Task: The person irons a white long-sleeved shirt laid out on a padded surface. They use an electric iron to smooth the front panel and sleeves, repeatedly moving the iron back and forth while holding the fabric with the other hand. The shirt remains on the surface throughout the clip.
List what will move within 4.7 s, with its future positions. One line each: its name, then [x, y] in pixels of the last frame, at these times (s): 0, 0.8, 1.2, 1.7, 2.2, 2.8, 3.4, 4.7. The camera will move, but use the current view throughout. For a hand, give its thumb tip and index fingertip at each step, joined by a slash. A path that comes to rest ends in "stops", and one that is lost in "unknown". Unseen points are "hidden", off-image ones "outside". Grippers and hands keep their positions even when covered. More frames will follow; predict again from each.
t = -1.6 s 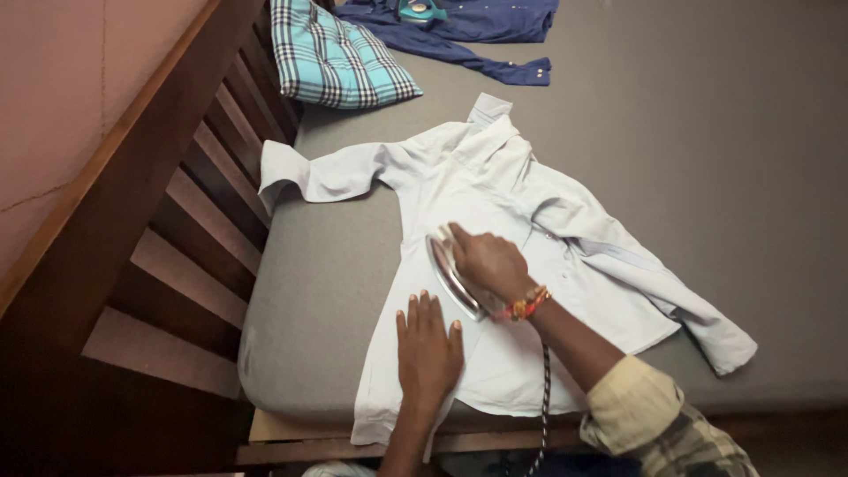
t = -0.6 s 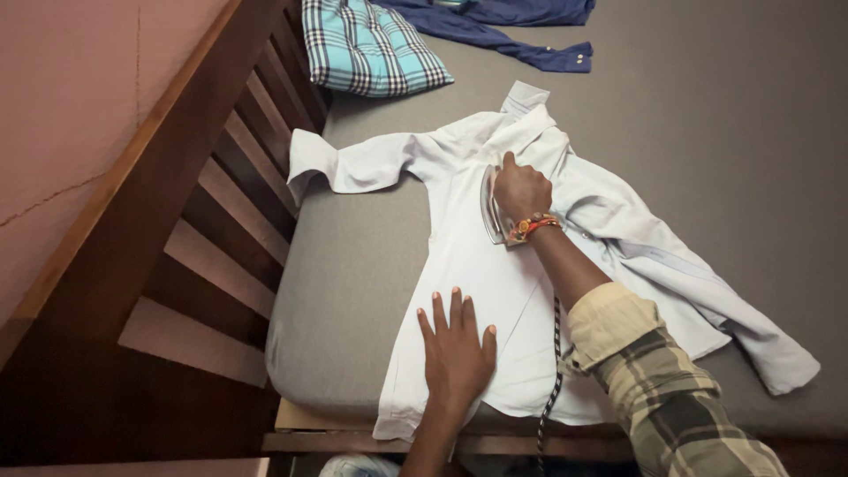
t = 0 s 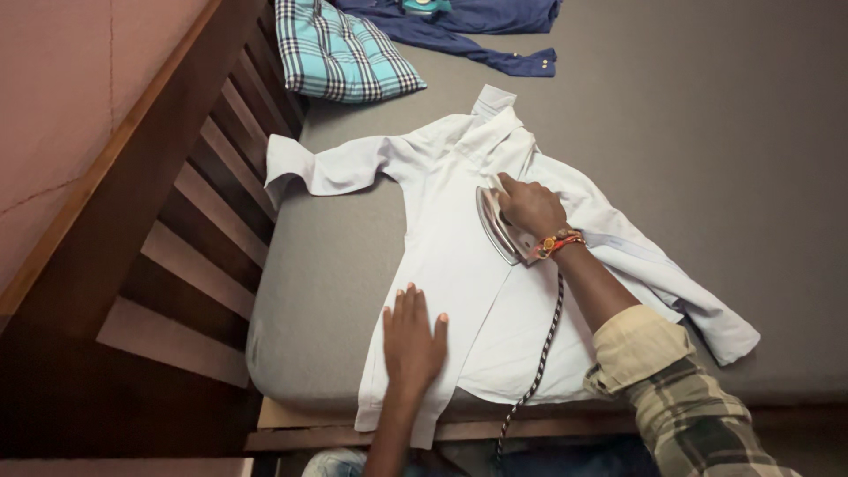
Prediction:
silver and white electric iron: [505, 223] [462, 261] [456, 299] [451, 288] [460, 233] [464, 268] [474, 309] [445, 298]
left hand: [442, 317]/[416, 291] [439, 336]/[387, 299] [444, 349]/[383, 306] [445, 353]/[380, 309] [447, 354]/[381, 309] [445, 353]/[377, 309] [390, 356]/[362, 330] [389, 361]/[359, 334]
right hand: [503, 195]/[502, 178] [447, 249]/[437, 227] [437, 288]/[459, 279] [428, 276]/[451, 265] [442, 212]/[466, 209] [445, 250]/[470, 249] [456, 296]/[483, 288] [424, 285]/[453, 277]

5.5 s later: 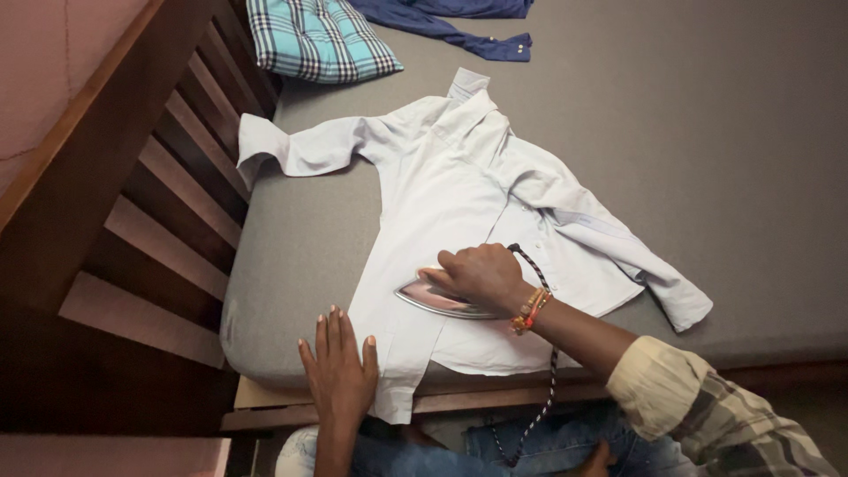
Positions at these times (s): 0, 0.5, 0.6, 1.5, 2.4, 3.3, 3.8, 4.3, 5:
silver and white electric iron: [448, 294] [440, 267] [440, 258] [433, 203] [462, 277] [463, 275] [453, 249] [441, 225] [423, 201]
left hand: [369, 340]/[339, 314] [370, 341]/[339, 315] [371, 341]/[339, 314] [372, 342]/[341, 314] [397, 294]/[387, 265] [436, 286]/[404, 259] [444, 287]/[403, 258] stops
right hand: [424, 278]/[457, 276] [415, 242]/[446, 244] [414, 234]/[444, 237] [412, 169]/[439, 183] [439, 259]/[469, 258] [435, 251]/[465, 255] [422, 228]/[456, 227] [416, 193]/[446, 202] [407, 162]/[429, 175]

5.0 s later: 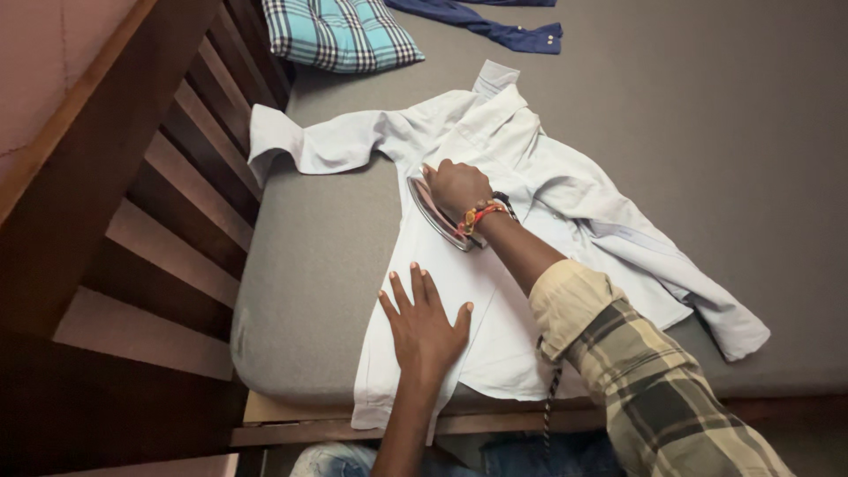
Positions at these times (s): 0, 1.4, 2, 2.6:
silver and white electric iron: [440, 211] [461, 234] [457, 251] [465, 277]
left hand: [467, 306]/[418, 272] [468, 311]/[409, 274] [470, 312]/[410, 275] [437, 304]/[392, 277]
right hand: [425, 171]/[447, 184] [459, 178]/[455, 206] [449, 229]/[450, 218] [445, 235]/[456, 263]

